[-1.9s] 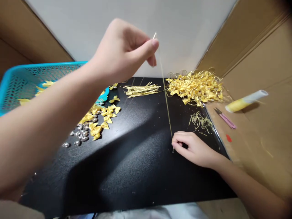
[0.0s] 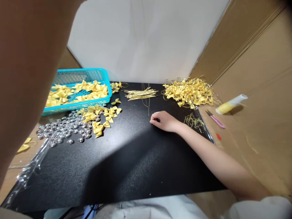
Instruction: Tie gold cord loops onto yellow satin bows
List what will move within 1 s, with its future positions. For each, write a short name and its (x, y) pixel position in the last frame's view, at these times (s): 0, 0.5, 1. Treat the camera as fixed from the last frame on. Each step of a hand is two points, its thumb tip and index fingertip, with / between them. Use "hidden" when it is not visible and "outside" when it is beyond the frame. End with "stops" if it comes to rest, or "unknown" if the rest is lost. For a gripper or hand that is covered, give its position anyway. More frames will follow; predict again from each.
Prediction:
long thin gold cord: hidden (153, 53) (155, 114)
right hand: (152, 122)/(154, 125) (149, 76)/(142, 91) (196, 136)/(206, 149)

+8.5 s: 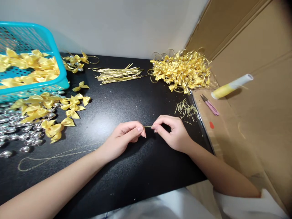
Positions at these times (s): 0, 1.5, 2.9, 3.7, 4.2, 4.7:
long thin gold cord: (84, 151) (90, 149) (92, 150) (89, 150) stops
left hand: (144, 127)/(142, 139) (150, 139)/(151, 147) (148, 136)/(148, 143) (145, 132)/(144, 140) (146, 132)/(145, 139) (146, 131)/(145, 137)
right hand: (153, 125)/(154, 133) (151, 136)/(152, 140) (149, 129)/(151, 135) (147, 133)/(151, 136) (148, 131)/(151, 136) (152, 127)/(154, 132)

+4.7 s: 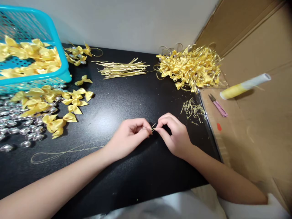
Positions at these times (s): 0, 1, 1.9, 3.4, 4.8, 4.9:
long thin gold cord: (91, 148) (89, 148) (79, 150) (89, 150) stops
left hand: (151, 131)/(150, 137) (146, 126)/(146, 132) (148, 133)/(146, 143) (156, 131)/(154, 136) (152, 126)/(146, 133) (152, 125)/(146, 132)
right hand: (157, 127)/(159, 132) (152, 135)/(147, 125) (151, 131)/(150, 134) (155, 131)/(153, 130) (158, 127)/(158, 132) (158, 127)/(159, 132)

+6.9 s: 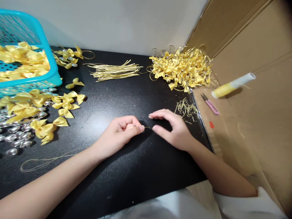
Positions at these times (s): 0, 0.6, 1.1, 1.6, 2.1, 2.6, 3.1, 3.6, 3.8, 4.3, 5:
long thin gold cord: (73, 156) (74, 154) (75, 155) (72, 156) (74, 155) (86, 153) (85, 153) (86, 153) (87, 152) (87, 152) (66, 156)
left hand: (145, 127)/(138, 135) (146, 127)/(139, 136) (149, 129)/(141, 137) (147, 129)/(140, 137) (144, 127)/(146, 129) (148, 135)/(146, 142) (146, 134)/(145, 140) (144, 131)/(143, 138) (144, 131)/(143, 139) (142, 127)/(141, 134) (145, 130)/(140, 140)
right hand: (153, 127)/(151, 121) (162, 121)/(162, 128) (164, 121)/(162, 124) (150, 130)/(150, 134) (149, 131)/(149, 136) (148, 132)/(149, 130) (146, 134)/(150, 135) (149, 129)/(152, 133) (150, 127)/(153, 131) (148, 133)/(140, 127) (150, 131)/(140, 127)

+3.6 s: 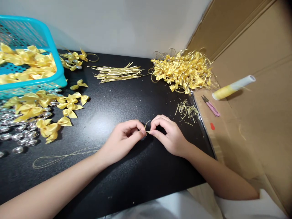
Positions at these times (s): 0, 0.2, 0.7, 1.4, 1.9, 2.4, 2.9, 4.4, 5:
long thin gold cord: (89, 151) (90, 151) (90, 151) (70, 154) (59, 157) (46, 157) (49, 158) (53, 158) (72, 156)
left hand: (145, 131)/(144, 138) (145, 131)/(144, 139) (143, 128)/(142, 134) (146, 130)/(142, 140) (144, 126)/(141, 138) (148, 135)/(144, 145) (147, 134)/(141, 144) (149, 134)/(142, 144) (149, 126)/(144, 136)
right hand: (150, 129)/(153, 134) (151, 127)/(154, 132) (149, 134)/(141, 128) (151, 131)/(142, 127) (154, 131)/(144, 126) (147, 134)/(142, 134) (146, 138)/(152, 139) (145, 133)/(148, 135) (149, 133)/(151, 137)

